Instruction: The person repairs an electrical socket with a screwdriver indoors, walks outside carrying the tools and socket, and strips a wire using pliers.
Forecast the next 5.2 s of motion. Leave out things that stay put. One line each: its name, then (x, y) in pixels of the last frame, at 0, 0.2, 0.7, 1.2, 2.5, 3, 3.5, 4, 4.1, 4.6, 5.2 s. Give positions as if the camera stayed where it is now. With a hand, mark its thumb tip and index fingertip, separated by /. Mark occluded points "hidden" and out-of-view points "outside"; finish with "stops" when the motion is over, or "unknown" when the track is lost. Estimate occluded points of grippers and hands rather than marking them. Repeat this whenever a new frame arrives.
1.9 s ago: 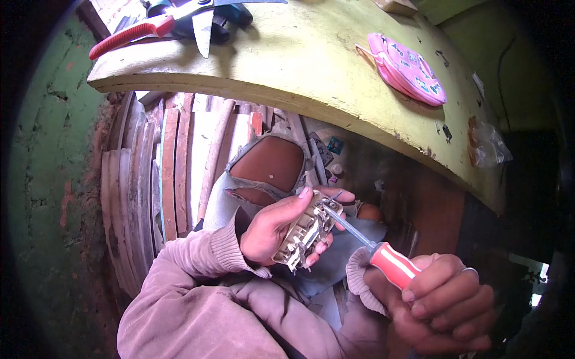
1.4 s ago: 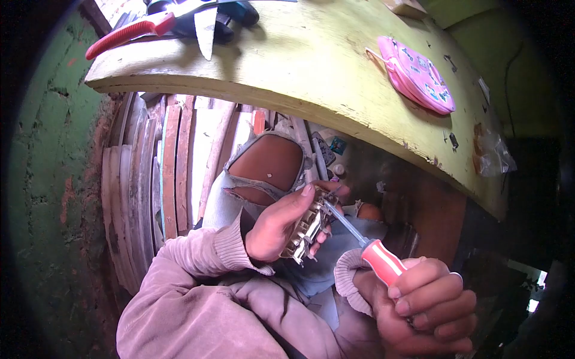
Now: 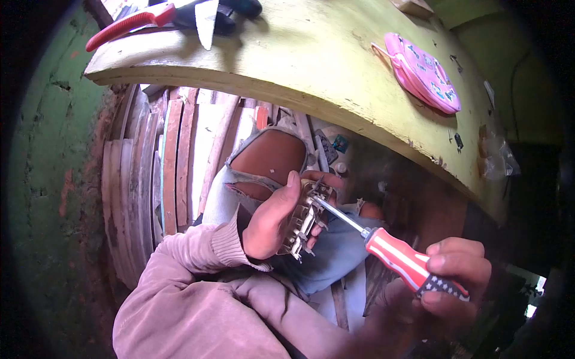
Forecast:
beige socket base with metal contacts: (305, 218) (304, 219) (304, 218) (309, 230) (306, 235) (306, 234) (313, 216) (317, 239) (321, 232) (318, 214) (306, 215)
stars-and-stripes screwdriver: (394, 253) (404, 243) (395, 241) hidden (377, 241) (378, 249) (380, 259) (382, 273) (377, 278) (433, 257) (470, 238)
left hand: (287, 166)/(334, 183) (295, 168)/(339, 184) (289, 166)/(334, 181) (305, 173)/(350, 206) (319, 205)/(347, 230) (313, 215)/(341, 213) (311, 226)/(333, 194) (311, 274)/(350, 201) (318, 264)/(349, 185) (322, 235)/(334, 172) (306, 170)/(340, 190)
right hand: (403, 326)/(433, 278) (433, 281)/(458, 238) (431, 293)/(483, 237) (378, 225)/(380, 188) (376, 196)/(383, 183) (342, 238)/(342, 215) (334, 234)/(335, 225) (391, 253)/(390, 233) (367, 263)/(383, 226) (340, 223)/(346, 225) (484, 160)/(490, 149)

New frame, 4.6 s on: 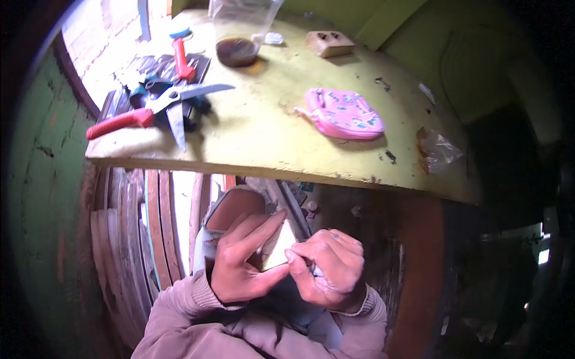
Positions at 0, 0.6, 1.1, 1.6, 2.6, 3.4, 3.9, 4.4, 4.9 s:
beige socket base with metal contacts: (279, 247) (270, 249) (281, 247) (292, 245) (288, 261) (279, 265) (272, 263) (263, 254) (263, 247)
stars-and-stripes screwdriver: (383, 255) (423, 229) (412, 220) (403, 234) (374, 274) (316, 260) (308, 253) (300, 246) (298, 238)
small black cable clamp: (391, 156) (392, 156) (401, 148) (309, 221) hidden hidden hidden hidden hidden
left hand: (288, 263)/(283, 213) (259, 217)/(294, 226) (259, 195)/(316, 223) (278, 206)/(321, 216) (290, 257)/(316, 244) (278, 262)/(301, 258) (271, 254)/(294, 252) (264, 245)/(287, 241) (261, 233)/(280, 231)
right hand: (296, 250)/(299, 249) (412, 161)/(416, 149) (410, 158)/(410, 148) (333, 235)/(325, 217) (361, 217)/(354, 210) (389, 149)/(393, 148) (359, 71)/(363, 73) (369, 85)/(367, 84) (454, 68)/(450, 70)

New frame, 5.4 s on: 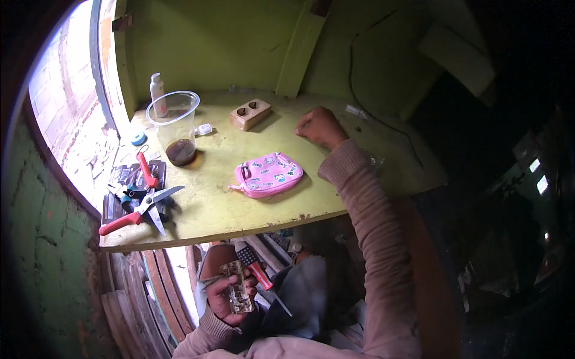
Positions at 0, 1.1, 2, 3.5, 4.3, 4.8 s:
beige socket base with metal contacts: (236, 287) (242, 293) (270, 307) (220, 307) (219, 290) (220, 287)
stars-and-stripes screwdriver: (259, 274) (264, 279) (283, 283) (213, 271) (221, 257) (224, 269)
left hand: (230, 277)/(243, 270) (232, 284)/(252, 279) (281, 304)/(282, 295) (209, 300)/(233, 262) (206, 282)/(238, 251) (207, 280)/(226, 262)
right hand: (297, 132)/(300, 129) (285, 263)/(278, 272) (272, 297)/(259, 300) (234, 288)/(228, 286) (244, 299)/(225, 285) (241, 301)/(233, 290)

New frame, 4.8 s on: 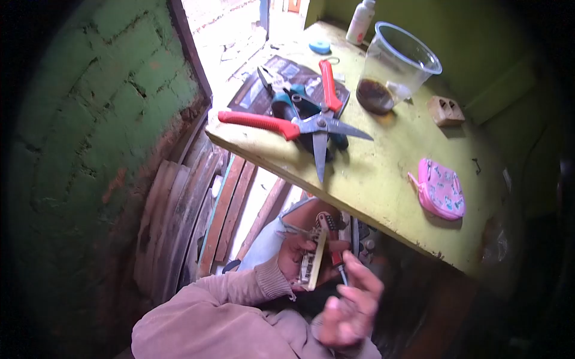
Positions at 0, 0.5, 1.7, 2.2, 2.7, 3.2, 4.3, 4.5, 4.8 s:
red-handled shears: (316, 124) (266, 121) (559, 215) (466, 315) outside (508, 317) (450, 261) (458, 183) (465, 98)
teal-handled pliers: (289, 97) hidden (551, 199) (457, 306) outside (491, 331) (429, 268) (459, 207) hidden
left hand: (306, 242)/(340, 239) (307, 248)/(333, 257) unknown
right hand: (334, 297)/(343, 286) (300, 146)/(311, 101) unknown

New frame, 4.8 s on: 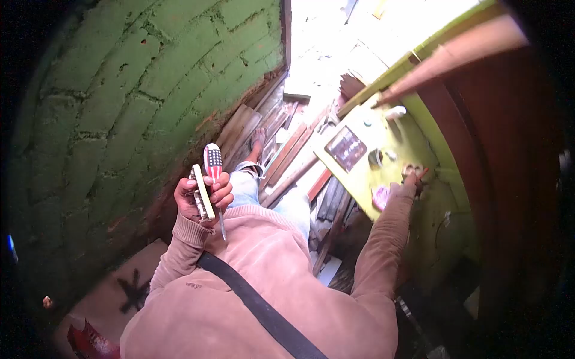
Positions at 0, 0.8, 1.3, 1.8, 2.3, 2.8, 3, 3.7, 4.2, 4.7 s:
beige socket base with metal contacts: (201, 192) (213, 18) outside outside (454, 13) (494, 72) (513, 105) (535, 187) (529, 219) (524, 249)
stars-and-stripes screwdriver: (215, 174) (228, 14) outside outside (460, 21) (496, 81) (515, 114) (535, 191) (529, 222) (523, 251)
red-handled shears: (422, 174) hidden hidden hidden (354, 59) (452, 96) (484, 130) (531, 207) (524, 243) (519, 266)
teal-handled pliers: hidden hidden hidden hidden hidden (452, 94) (483, 127) (530, 207) (524, 240) (520, 263)
beige two-outlet socket cover: (412, 170) hidden hidden hidden (347, 57) (443, 94) (474, 127) (523, 202) (519, 238) (516, 262)
left hand: (192, 180)/(209, 183) (210, 15)/(224, 16) outside outside (456, 13)/(456, 18) (496, 73)/(494, 76) (514, 106)/(513, 110) (535, 186)/(535, 191) (530, 218)/(529, 222) (524, 249)/(523, 250)
right hand: (414, 166)/(412, 173) (389, 211)/(387, 219) (288, 151)/(289, 161) (363, 61)/(364, 75) (355, 47)/(354, 63) (452, 86)/(450, 95) (484, 121)/(481, 128) (533, 200)/(528, 207) (527, 237)/(522, 238) (522, 263)/(519, 261)

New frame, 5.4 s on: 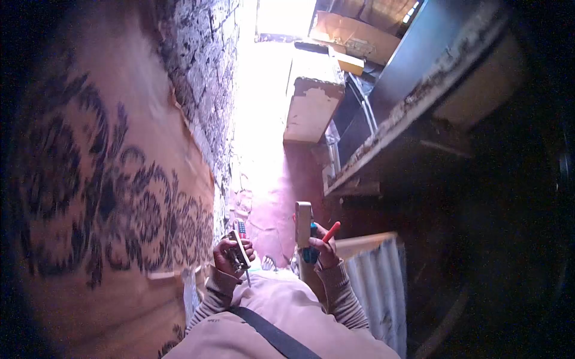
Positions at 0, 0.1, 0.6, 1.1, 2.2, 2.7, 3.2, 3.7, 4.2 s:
beige socket base with metal contacts: (238, 251) (241, 213) (242, 79) (254, 33) outside outside outside outside outside
stars-and-stripes screwdriver: (242, 237) (245, 197) (246, 74) (256, 31) outside outside outside outside hidden
red-handled shears: (329, 235) (329, 189) (297, 72) (289, 29) outside outside outside outside outside
teal-handled pliers: (312, 241) (313, 195) (287, 75) (283, 30) (291, 1) outside outside outside outside
beige two-outlet socket cover: (304, 224) (303, 181) (282, 69) (280, 28) outside outside outside outside outside
left hand: (231, 241)/(245, 241) (232, 203)/(248, 201) (239, 73)/(247, 76) (252, 31)/(256, 32) outside outside outside outside outside
right hand: (311, 241)/(301, 226) (310, 194)/(301, 182) (285, 72)/(282, 74) (282, 28)/(280, 31) outside/(290, 1) outside outside outside outside

